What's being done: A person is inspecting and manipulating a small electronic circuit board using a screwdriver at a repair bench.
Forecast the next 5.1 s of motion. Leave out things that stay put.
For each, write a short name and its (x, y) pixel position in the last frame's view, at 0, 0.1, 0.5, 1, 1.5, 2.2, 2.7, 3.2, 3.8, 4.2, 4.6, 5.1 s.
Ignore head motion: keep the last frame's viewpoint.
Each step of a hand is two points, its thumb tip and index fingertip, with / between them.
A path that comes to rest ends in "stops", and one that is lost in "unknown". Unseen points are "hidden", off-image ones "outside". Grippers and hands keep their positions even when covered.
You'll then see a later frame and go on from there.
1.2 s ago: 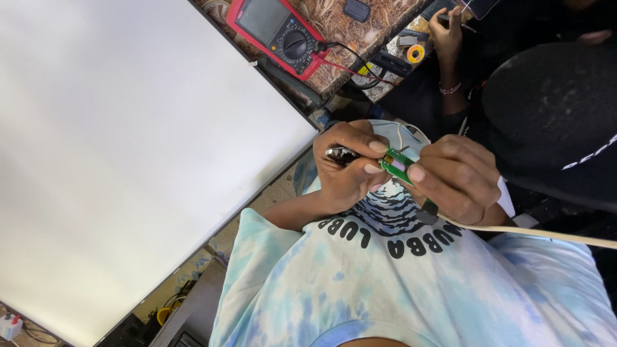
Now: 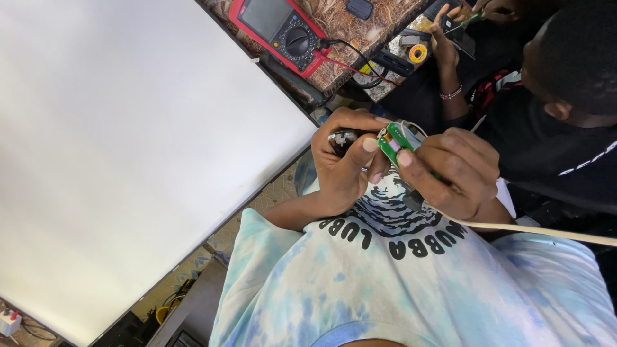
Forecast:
small green circuit board: (396, 144) (397, 142) (399, 131) (395, 132) (399, 142) (407, 137) (400, 124) (390, 135) (382, 123) (363, 127) (327, 124) (327, 115)
glossy black device casing: (343, 141) (343, 140) (344, 138) (344, 135) (348, 139) (353, 137) (356, 131) (345, 134) (339, 121) (326, 121) (294, 126) (295, 116)
green and black screwdriver: (424, 187) (424, 186) (427, 173) (428, 175) (425, 180) (449, 166) (454, 140) (447, 153) (428, 152) (412, 152) outside hidden
left hand: (370, 137)/(384, 125) (370, 135)/(382, 125) (369, 133)/(383, 119) (371, 134)/(379, 119) (371, 134)/(380, 127) (389, 137)/(388, 127) (389, 132)/(391, 117) (379, 132)/(384, 106) (372, 113)/(370, 130) (358, 114)/(351, 133) (318, 112)/(318, 134) (321, 103)/(319, 123)
right hand: (403, 164)/(399, 162) (403, 162)/(396, 162) (403, 148)/(397, 150) (403, 145)/(391, 151) (398, 163)/(403, 160) (408, 149)/(419, 144) (412, 133)/(422, 125) (399, 145)/(411, 139) (390, 135)/(391, 140) (374, 132)/(378, 129) outside (433, 39)/(430, 32)

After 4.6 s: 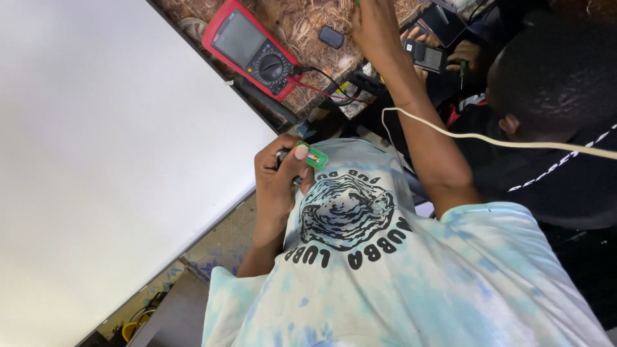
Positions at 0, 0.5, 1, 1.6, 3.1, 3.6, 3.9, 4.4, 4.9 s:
small green circuit board: (312, 156) (313, 148) (331, 158) (337, 154) (333, 150) (349, 149) stops
glossy black device casing: (283, 157) (284, 148) (305, 158) (311, 153) (305, 152) (319, 147) stops
solder spool with orange label: (388, 91) (388, 91) (387, 80) (427, 63) outside stops
left hand: (305, 146)/(304, 164) (307, 138)/(305, 154) (326, 149)/(323, 166) (330, 146)/(333, 159) (325, 141)/(330, 153) (344, 138)/(338, 157) (337, 140)/(333, 161) (338, 139)/(335, 158) (340, 139)/(333, 163)
right hand: (358, 5)/outside (403, 78)/(401, 73) (385, 78)/(377, 87) (415, 78)/(414, 81) outside outside/(507, 0) outside outside/(496, 9) outside/(502, 8)

